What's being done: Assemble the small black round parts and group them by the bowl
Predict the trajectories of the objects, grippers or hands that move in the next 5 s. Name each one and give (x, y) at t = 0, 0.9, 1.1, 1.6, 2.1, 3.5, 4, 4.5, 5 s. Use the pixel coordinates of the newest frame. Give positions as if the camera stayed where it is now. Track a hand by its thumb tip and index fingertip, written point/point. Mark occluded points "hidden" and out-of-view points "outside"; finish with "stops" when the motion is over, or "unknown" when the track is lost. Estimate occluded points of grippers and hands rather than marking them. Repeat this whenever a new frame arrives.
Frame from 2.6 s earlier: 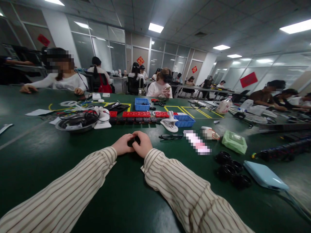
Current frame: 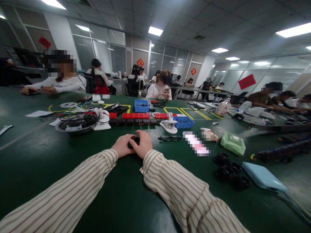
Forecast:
left hand: (136, 150)/(136, 138) (135, 151)/(136, 140) (135, 150)/(134, 144) (136, 150)/(135, 144) (136, 149)/(135, 143) (136, 151)/(137, 138) (135, 149)/(135, 143) stops

